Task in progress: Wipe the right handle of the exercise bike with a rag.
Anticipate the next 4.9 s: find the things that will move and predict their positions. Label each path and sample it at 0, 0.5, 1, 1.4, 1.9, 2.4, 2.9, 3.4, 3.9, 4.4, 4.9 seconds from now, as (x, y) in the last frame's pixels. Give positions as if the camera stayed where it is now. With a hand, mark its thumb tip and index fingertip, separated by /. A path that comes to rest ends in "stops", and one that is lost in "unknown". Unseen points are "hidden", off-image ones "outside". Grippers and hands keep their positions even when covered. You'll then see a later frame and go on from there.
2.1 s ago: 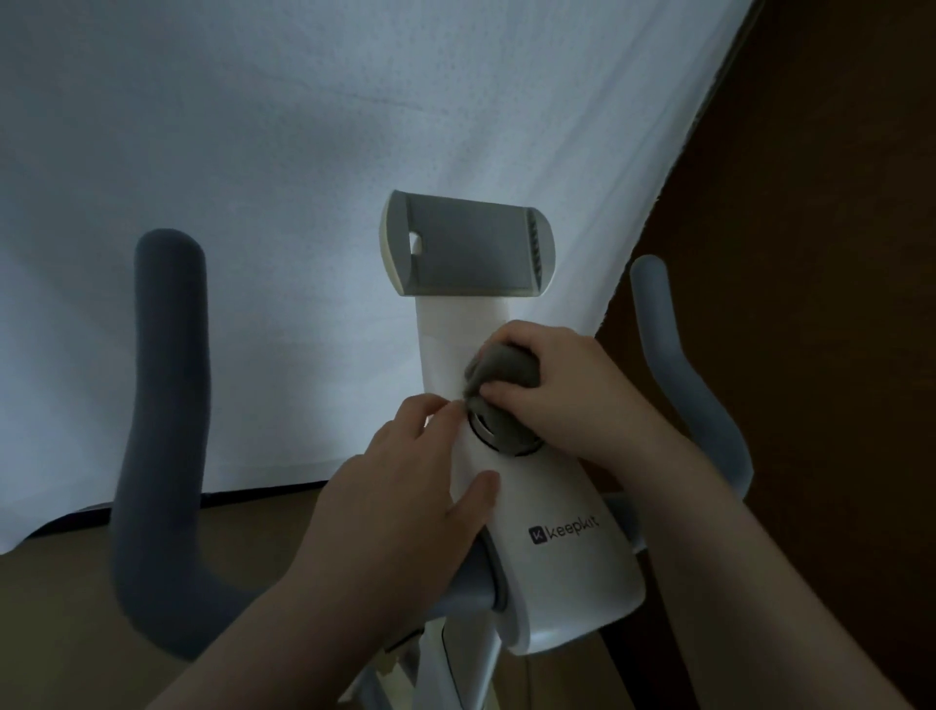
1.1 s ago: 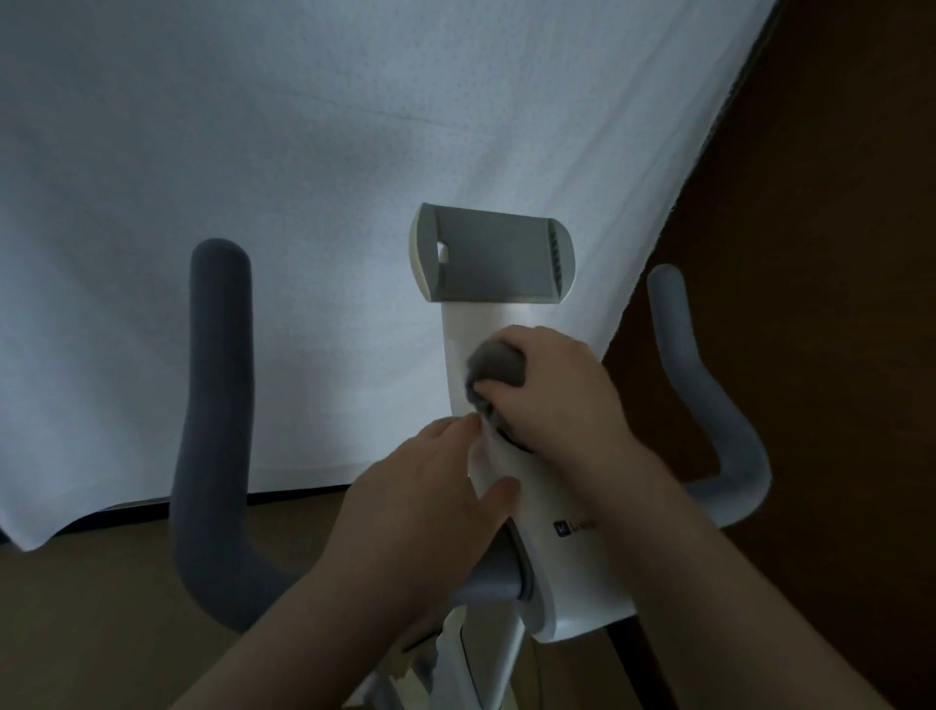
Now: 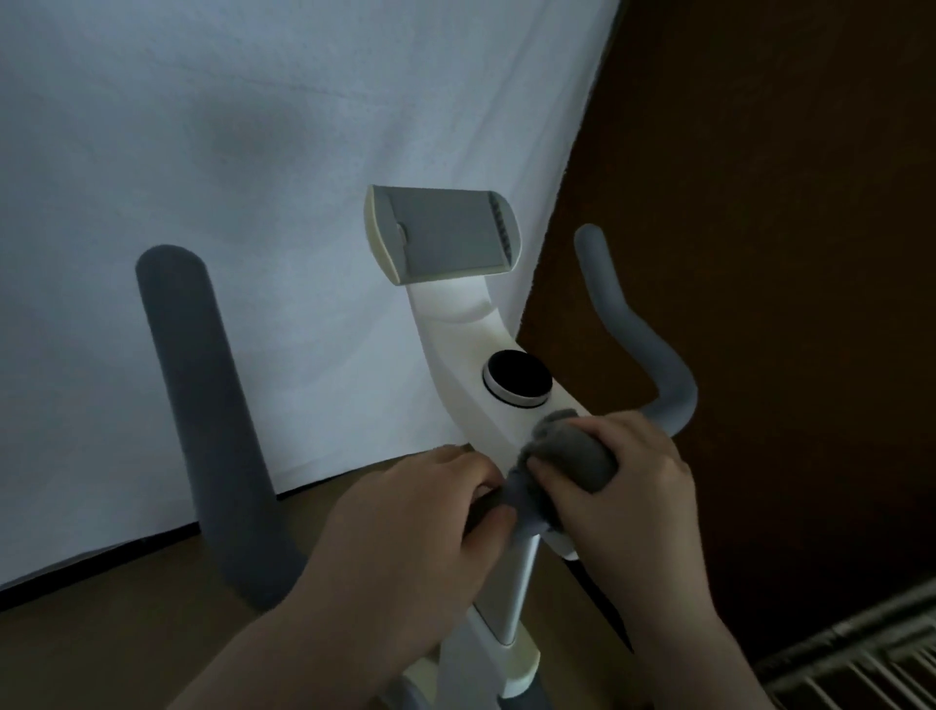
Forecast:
gray rag: (567, 457) (586, 455) (649, 506) (632, 466) (574, 369) (499, 328) (510, 323) (598, 438) (610, 474) (640, 480) (643, 490)
left hand: (533, 492)/(525, 465) (579, 513)/(583, 459) (609, 481)/(589, 431) (581, 448)/(548, 426) (568, 436)/(530, 388) (561, 416)/(506, 339) (553, 411)/(495, 333) (545, 424)/(518, 402) (573, 456)/(576, 440) (579, 494)/(581, 466) (592, 471)/(578, 464)
right hand: (529, 457)/(552, 423) (552, 444)/(584, 422) (614, 502)/(632, 466) (613, 458)/(603, 430) (551, 382)/(537, 361) (480, 348)/(475, 331) (485, 337)/(488, 321) (581, 447)/(572, 407) (591, 479)/(606, 432) (623, 480)/(648, 451) (625, 485)/(654, 461)

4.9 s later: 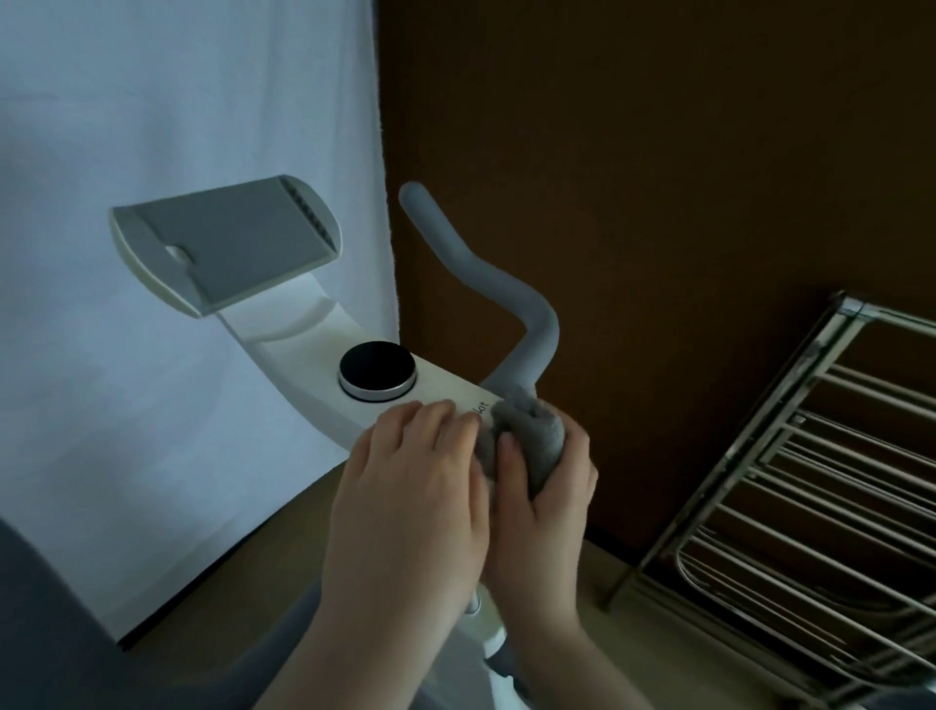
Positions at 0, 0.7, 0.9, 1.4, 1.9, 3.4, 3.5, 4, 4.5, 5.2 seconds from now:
gray rag: (525, 436) (508, 395) (519, 425) (530, 410) (554, 445) (412, 566) (400, 602) (415, 598) (408, 553) (316, 600)
left hand: (470, 441)/(463, 435) (467, 385)/(465, 376) (467, 396)/(466, 394) (477, 392)/(479, 388) (473, 397)/(474, 384) (307, 604)/(326, 606) (308, 611)/(331, 611) outside/(299, 620) outside/(273, 624) outside/(215, 674)
right hand: (508, 438)/(527, 405) (495, 400)/(492, 370) (504, 437)/(500, 397) (507, 423)/(515, 379) (523, 461)/(535, 416) (376, 592)/(400, 528) (358, 608)/(387, 561) (375, 601)/(409, 551) (369, 572)/(405, 518) (272, 620)/(325, 535)

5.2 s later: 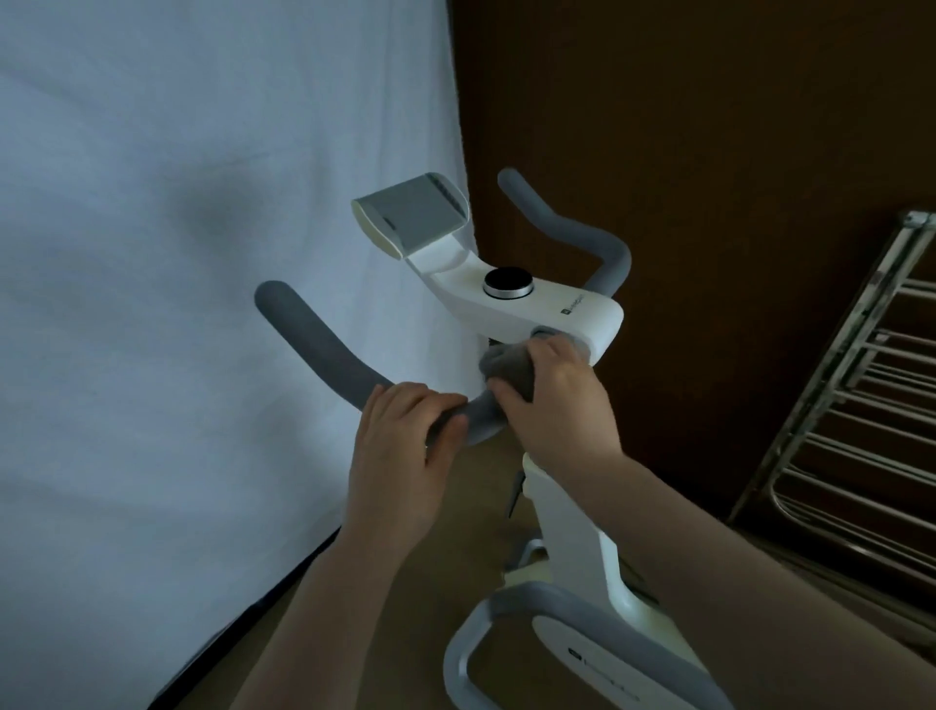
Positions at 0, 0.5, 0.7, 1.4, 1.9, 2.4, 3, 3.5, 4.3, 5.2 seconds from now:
gray rag: (509, 370) (531, 322) (528, 341) (520, 352) (560, 353) (557, 377) (454, 422) (443, 408) (392, 392) (288, 303)
left hand: (465, 411)/(463, 406) (469, 404)/(471, 401) (468, 405)/(473, 403) (467, 407)/(468, 407) (465, 405)/(468, 409) (461, 403)/(466, 408) (458, 439)/(431, 376) (399, 454)/(372, 391) (320, 399)/(322, 361) (255, 307)/(262, 286)
right hand: (490, 375)/(508, 341) (506, 333)/(524, 316) (507, 349)/(516, 330) (500, 356)/(522, 334) (541, 354)/(557, 346) (540, 376)/(559, 358) (440, 432)/(445, 403) (431, 420)/(445, 399) (374, 402)/(400, 385) (256, 299)/(298, 287)

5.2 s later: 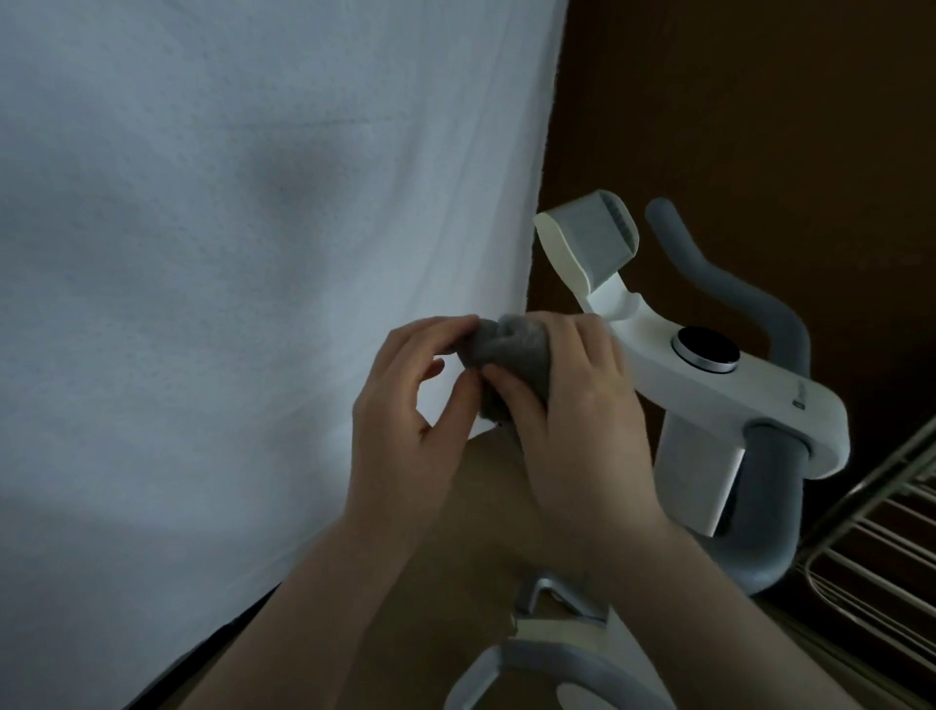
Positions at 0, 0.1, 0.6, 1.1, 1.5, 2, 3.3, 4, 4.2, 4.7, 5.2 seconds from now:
gray rag: (510, 359) (512, 360) (539, 407) (567, 464) (573, 483) (652, 549) (814, 520) (805, 491) (804, 484) (809, 493) (849, 516)
left hand: (480, 363)/(468, 324) (475, 361)/(466, 321) (448, 367)/(465, 321) (545, 407)/(546, 375) (524, 419)/(544, 387) (624, 486)/(645, 470) (769, 532)/(755, 540) (800, 565)/(780, 547) (806, 573)/(775, 547) (806, 576)/(774, 549) (811, 555)/(778, 533)
right hand: (487, 353)/(506, 331) (490, 373)/(514, 332) (522, 430)/(552, 372) (556, 472)/(590, 419) (569, 494)/(593, 439) (627, 555)/(660, 503) (787, 531)/(806, 480) (778, 493)/(789, 448) (799, 472)/(794, 433) (783, 488)/(821, 460) (823, 498)/(869, 505)

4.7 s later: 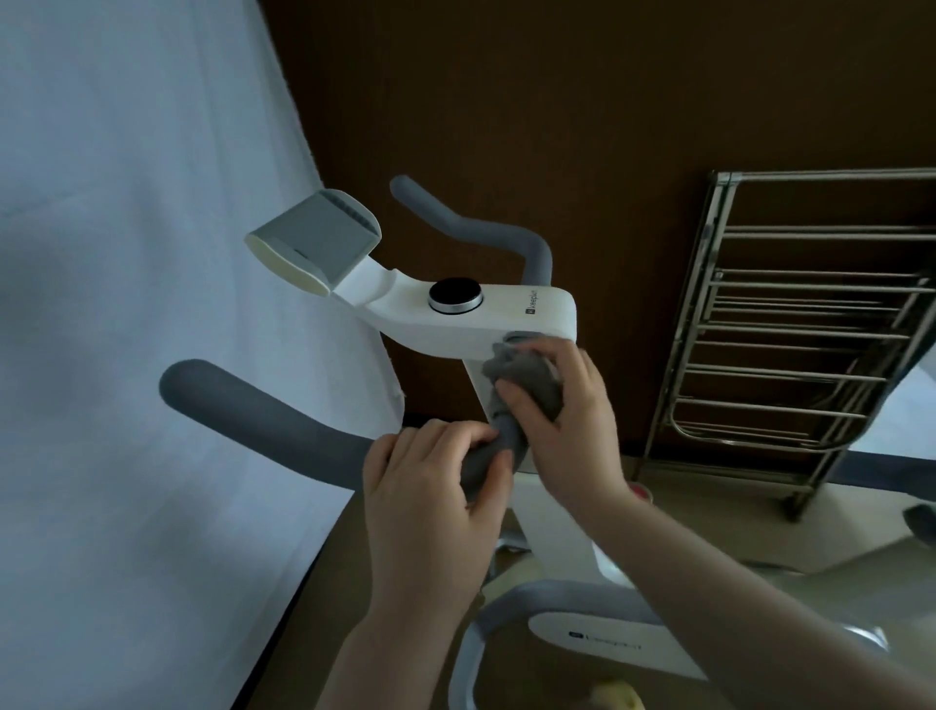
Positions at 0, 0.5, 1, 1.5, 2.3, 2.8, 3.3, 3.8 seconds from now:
gray rag: (522, 381) (557, 384) (560, 387) (529, 382) (525, 351) (536, 328) (570, 289) (572, 279)
left hand: (511, 448)/(501, 438) (514, 430)/(503, 424) (510, 434)/(501, 426) (511, 430)/(499, 426) (509, 432)/(503, 427) (524, 400)/(515, 404) (555, 311)/(532, 305) (557, 298)/(546, 297)
right hand: (504, 386)/(521, 352) (536, 380)/(567, 369) (539, 386)/(563, 370) (519, 385)/(521, 345) (518, 359)/(517, 320) (541, 340)/(529, 302) (564, 304)/(557, 266) (563, 288)/(555, 263)

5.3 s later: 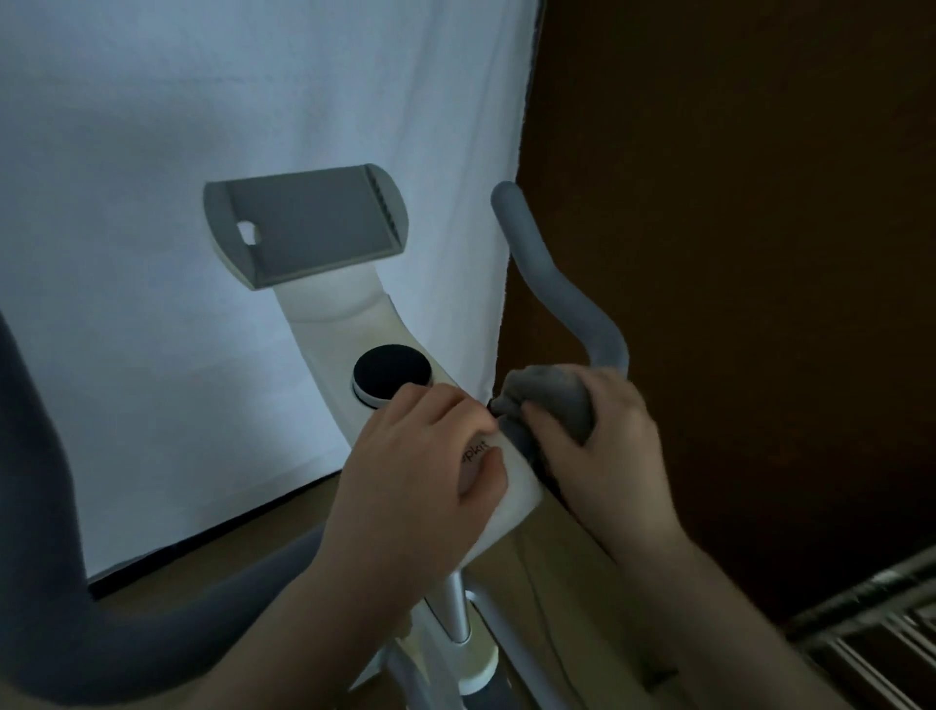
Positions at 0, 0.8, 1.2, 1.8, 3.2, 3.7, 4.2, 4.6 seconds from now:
gray rag: (546, 407) (610, 427) (583, 445) (566, 434) (562, 393) (570, 406) (572, 436) (598, 431)
left hand: (496, 445)/(489, 440) (540, 412)/(538, 408) (534, 415)/(537, 408) (520, 397)/(535, 399) (495, 385)/(513, 401) (517, 393)/(519, 404) (527, 403)/(528, 407) (530, 417)/(539, 411)
right hand: (525, 408)/(533, 384) (585, 426)/(622, 398) (545, 439)/(580, 420) (540, 436)/(570, 408) (534, 390)/(549, 370) (549, 405)/(563, 384) (537, 440)/(563, 411) (566, 419)/(597, 399)

